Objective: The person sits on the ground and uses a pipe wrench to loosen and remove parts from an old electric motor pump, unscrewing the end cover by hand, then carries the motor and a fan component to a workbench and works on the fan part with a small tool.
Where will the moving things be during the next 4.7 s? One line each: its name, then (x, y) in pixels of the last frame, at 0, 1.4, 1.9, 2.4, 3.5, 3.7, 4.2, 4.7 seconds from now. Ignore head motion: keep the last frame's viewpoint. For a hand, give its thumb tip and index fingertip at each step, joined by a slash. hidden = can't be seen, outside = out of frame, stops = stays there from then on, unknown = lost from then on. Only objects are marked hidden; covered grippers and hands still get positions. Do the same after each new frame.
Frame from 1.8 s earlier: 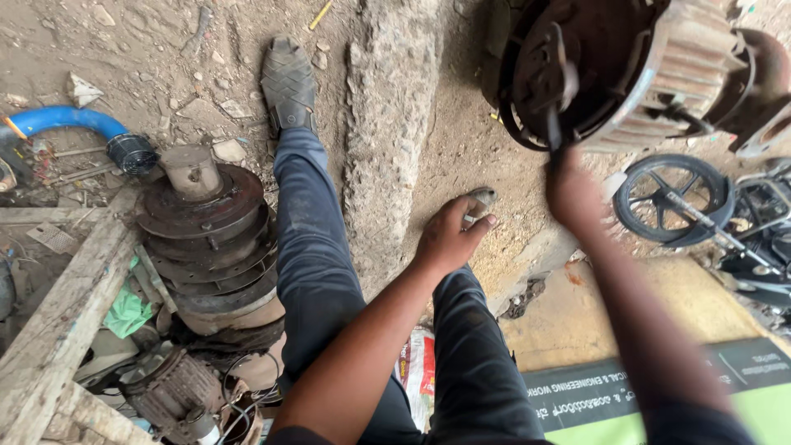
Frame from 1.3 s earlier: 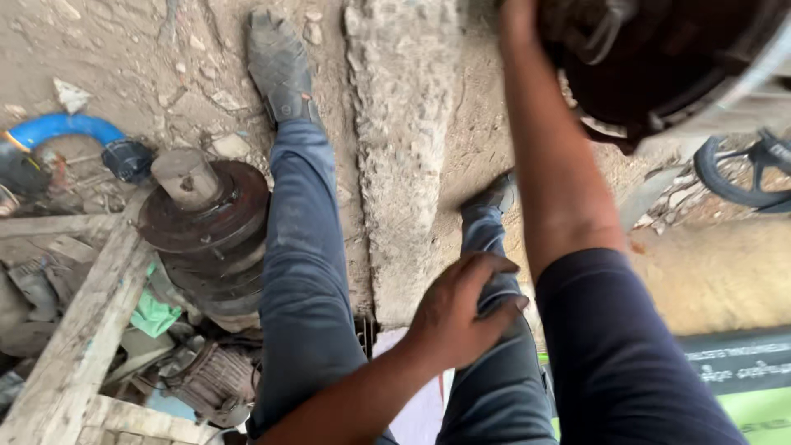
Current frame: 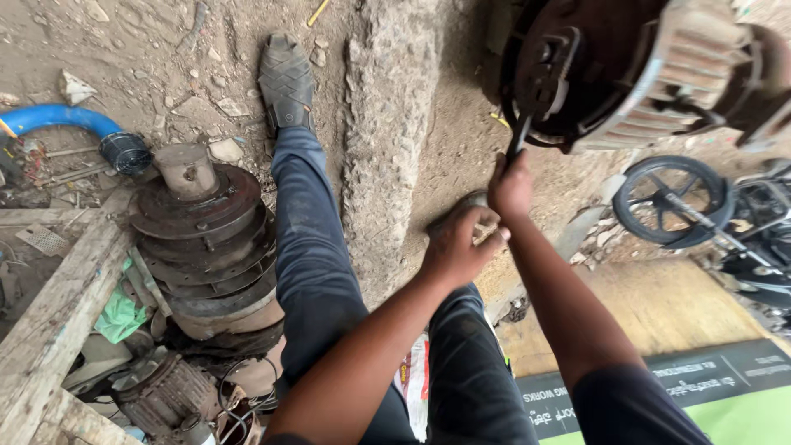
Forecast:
rusty pipe wrench: (539, 99) (556, 99) (532, 75) (547, 101) (510, 98) (526, 114) (585, 89) (525, 106)
left hand: (509, 234)/(494, 218) (493, 225)/(480, 215) (472, 243)/(464, 230) (475, 214)/(466, 207) (471, 230)/(462, 219) (472, 217)/(460, 210) (483, 217)/(474, 213) (494, 224)/(485, 219)
right hand: (497, 149)/(511, 148) (537, 152)/(554, 150) (471, 25)/(455, 44) (533, 154)/(546, 151) (463, 99)/(464, 102) (489, 159)/(493, 162) (597, 136)/(601, 135) (483, 128)/(484, 137)

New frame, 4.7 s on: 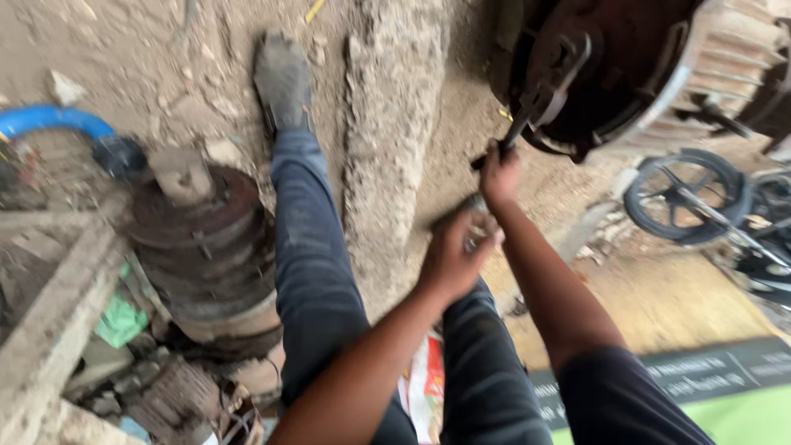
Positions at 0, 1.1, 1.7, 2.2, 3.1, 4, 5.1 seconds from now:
rusty pipe wrench: (538, 105) (590, 91) (556, 110) (558, 74) (583, 99) (514, 105) (412, 207)
left hand: (501, 235)/(492, 229) (497, 228)/(485, 219) (515, 220)/(502, 212) (482, 228)/(470, 218) (494, 216)/(485, 215) (468, 209)/(459, 180) (497, 42)/(506, 8)
right hand: (493, 129)/(493, 138) (590, 151)/(603, 157) (502, 151)/(519, 146) (478, 36)/(472, 51) (583, 162)/(591, 163) (488, 130)/(479, 138) (413, 234)/(409, 247)

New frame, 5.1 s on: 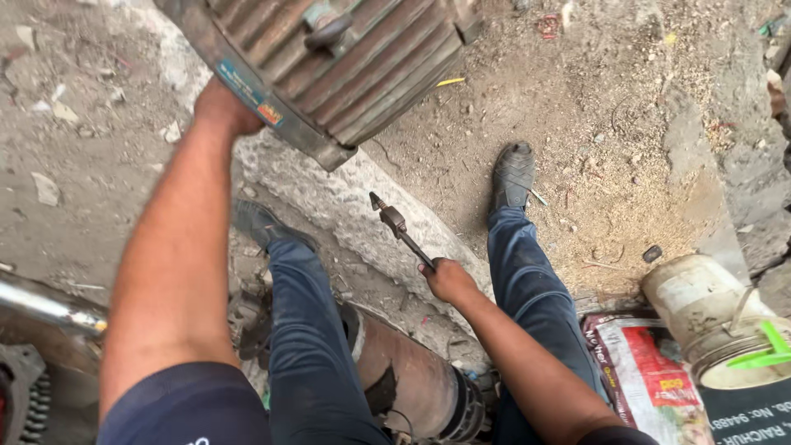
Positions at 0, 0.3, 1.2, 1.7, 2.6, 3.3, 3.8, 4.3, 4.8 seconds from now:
rusty pipe wrench: (404, 237) (415, 223) (403, 228) (404, 232) (401, 226) (397, 223) stops
left hand: (287, 96)/(276, 65) (268, 87)/(253, 76) (263, 92)/(227, 75) (263, 85)/(240, 78) (245, 99)/(215, 85) (250, 103)/(232, 91) (234, 83)/(216, 66) (241, 52)/(235, 46) (230, 59)/(225, 53)
right hand: (414, 263)/(432, 272) (423, 254)/(440, 265) (417, 260)/(433, 270) (417, 265)/(433, 274) (412, 261)/(427, 271) (408, 258)/(422, 269) (402, 257)/(416, 266) stops

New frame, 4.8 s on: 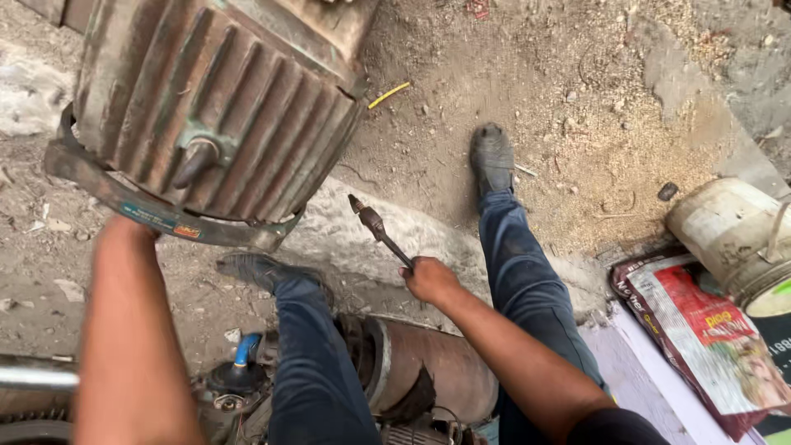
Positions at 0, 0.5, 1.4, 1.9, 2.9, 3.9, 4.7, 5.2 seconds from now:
rusty pipe wrench: (383, 236) (379, 233) (398, 245) (404, 237) (410, 232) (274, 152) outside outside
left hand: (175, 142)/(172, 133) (154, 192)/(155, 170) (207, 176)/(190, 163) (215, 165)/(185, 155) (254, 176)/(244, 158) (264, 381)/(268, 378) outside outside
right hand: (400, 271)/(414, 276) (397, 269)/(413, 273) (414, 278)/(433, 280) (420, 272)/(441, 274) (422, 266)/(446, 266) (254, 224)/(296, 213) outside unknown

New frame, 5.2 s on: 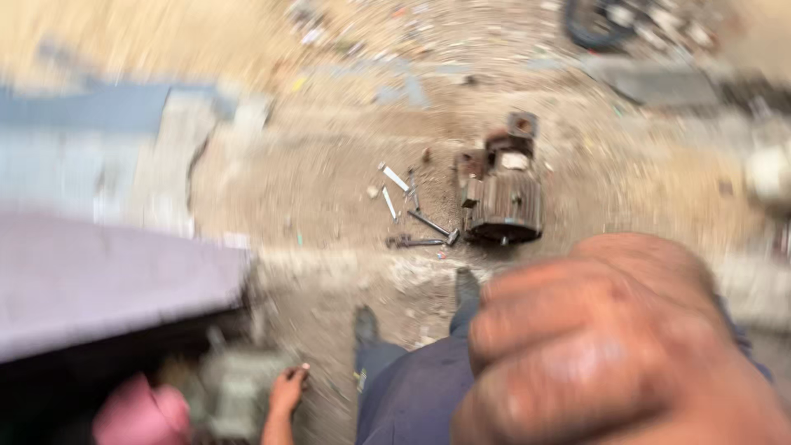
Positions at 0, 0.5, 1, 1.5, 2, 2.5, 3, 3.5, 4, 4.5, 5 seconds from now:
left hand: (313, 352)/(310, 355) (329, 246)/(322, 231) outside outside outside (534, 423)/(531, 416) outside outside outside outside outside
right hand: outside/(482, 420) (499, 405)/(526, 377) outside outside outside outside outside outside outside outside outside

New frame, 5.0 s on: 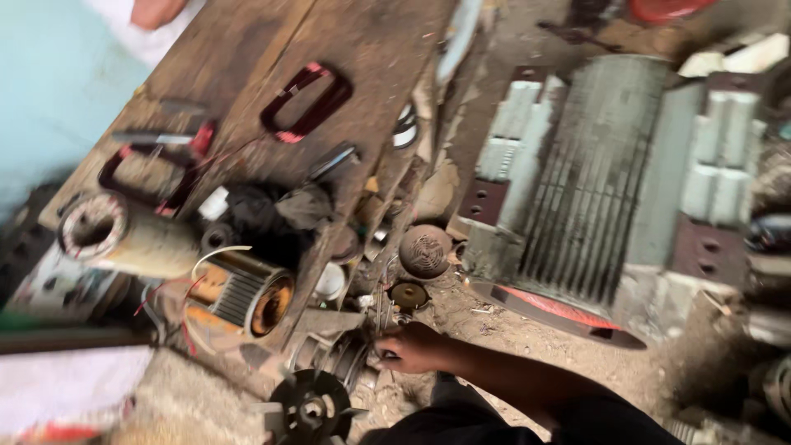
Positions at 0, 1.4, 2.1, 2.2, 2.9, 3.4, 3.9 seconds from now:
grey metal motor fan: (311, 410) hidden outside outside outside outside hidden
left hand: (279, 389)/(290, 370) (604, 357)/(602, 346) outside outside outside outside outside
right hand: (382, 369)/(383, 353) (718, 402)/(724, 397) (403, 432)/(398, 418) (360, 421)/(355, 406) (211, 397)/(215, 386) (75, 331)/(88, 324) (6, 261)/(24, 251)

